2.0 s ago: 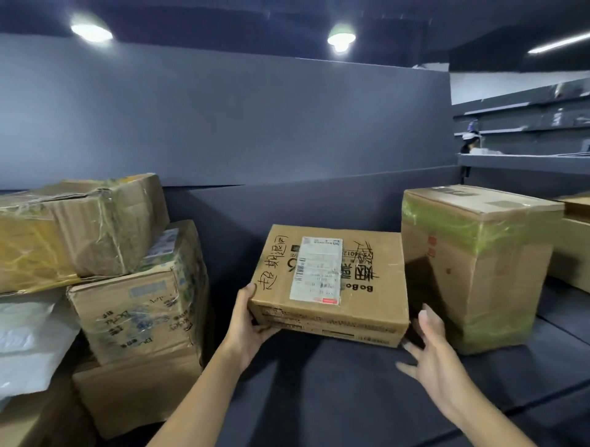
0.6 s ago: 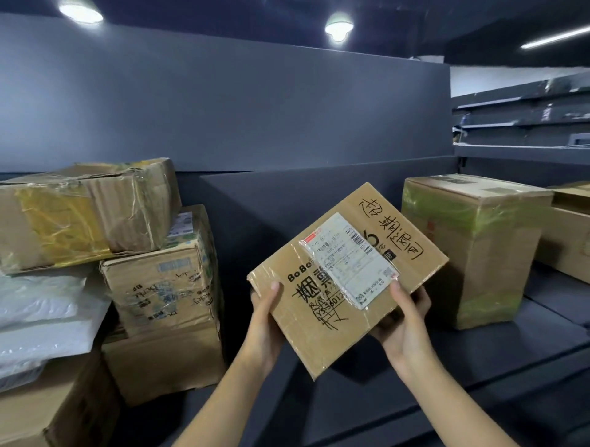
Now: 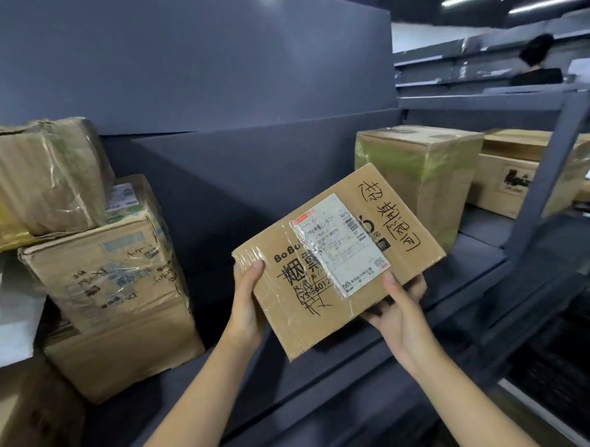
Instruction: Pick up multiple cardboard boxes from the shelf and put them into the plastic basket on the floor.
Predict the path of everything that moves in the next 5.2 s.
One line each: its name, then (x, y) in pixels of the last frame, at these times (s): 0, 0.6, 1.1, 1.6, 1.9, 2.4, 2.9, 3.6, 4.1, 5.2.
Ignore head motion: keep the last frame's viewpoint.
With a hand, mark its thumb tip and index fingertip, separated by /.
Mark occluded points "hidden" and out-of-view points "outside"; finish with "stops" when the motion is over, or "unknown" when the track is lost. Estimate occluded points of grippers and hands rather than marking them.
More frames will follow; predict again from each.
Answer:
flat brown BoBo cardboard box with white label: (338, 258) (531, 323) outside outside outside outside outside outside outside hidden
left hand: (266, 263)/(266, 258) (416, 309)/(398, 290) outside outside outside outside outside outside outside (320, 257)/(320, 270)
right hand: (384, 282)/(396, 253) outside outside outside outside outside outside outside outside (349, 263)/(341, 265)

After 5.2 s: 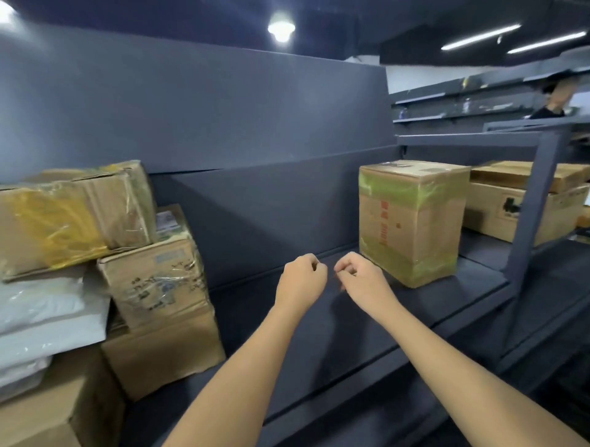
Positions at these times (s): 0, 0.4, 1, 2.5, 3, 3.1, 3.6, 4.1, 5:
large cardboard box with yellow-green tape bands: (412, 221) (412, 221) (412, 221) (367, 222) (353, 257) (355, 259) (335, 262) (316, 265) (323, 284)
left hand: (317, 266)/(317, 278) (288, 269)/(293, 277) (307, 254)/(310, 261) (309, 219)/(323, 233) (289, 221)/(284, 230) (294, 220)/(286, 226) (274, 235)/(279, 230) (264, 183)/(274, 173) (222, 194)/(217, 170)
right hand: (342, 272)/(335, 274) (308, 271)/(299, 272) (332, 239)/(340, 219) (336, 229)/(347, 227) (345, 298)/(345, 292) (343, 304)/(340, 290) (388, 230)/(387, 211) (378, 182)/(357, 164) (379, 216)/(346, 217)

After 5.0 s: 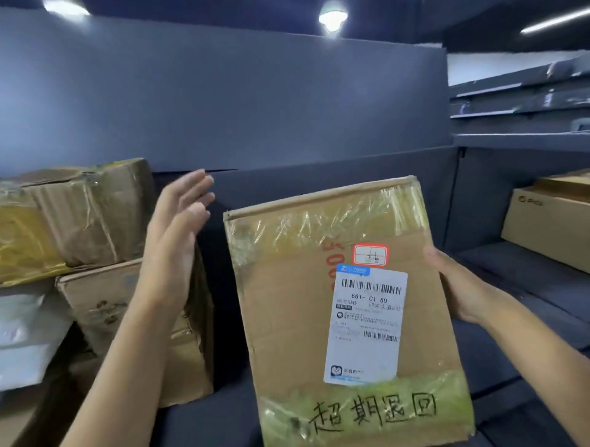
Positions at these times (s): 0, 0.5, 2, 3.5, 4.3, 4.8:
large cardboard box with yellow-green tape bands: (346, 318) (339, 306) outside hidden outside outside
left hand: (208, 210)/(212, 177) (268, 287)/(280, 284) (368, 391)/(395, 370) outside outside outside
right hand: (424, 258)/(378, 245) (401, 279)/(384, 274) outside unknown

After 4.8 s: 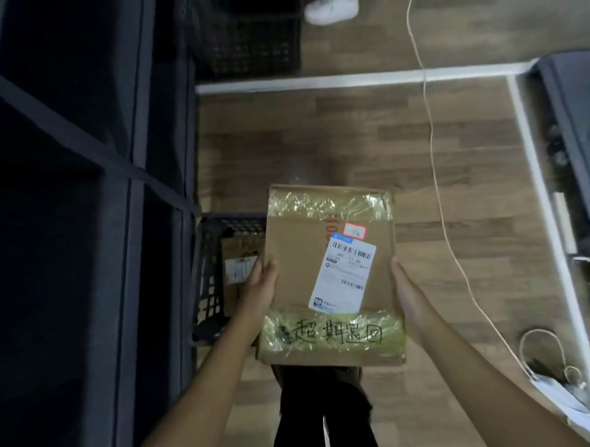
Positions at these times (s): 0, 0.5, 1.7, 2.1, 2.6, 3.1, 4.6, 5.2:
large cardboard box with yellow-green tape bands: (331, 275) (323, 280) (323, 277) (318, 279) (301, 313) hidden hidden hidden
left hand: (274, 256)/(266, 245) (283, 268)/(279, 259) (287, 270)/(281, 263) (281, 271)/(277, 266) (204, 255)/(216, 263) unknown
right hand: (388, 259)/(368, 263) (365, 269)/(349, 273) (359, 270)/(355, 262) (351, 267)/(355, 261) (260, 224)/(259, 236) unknown

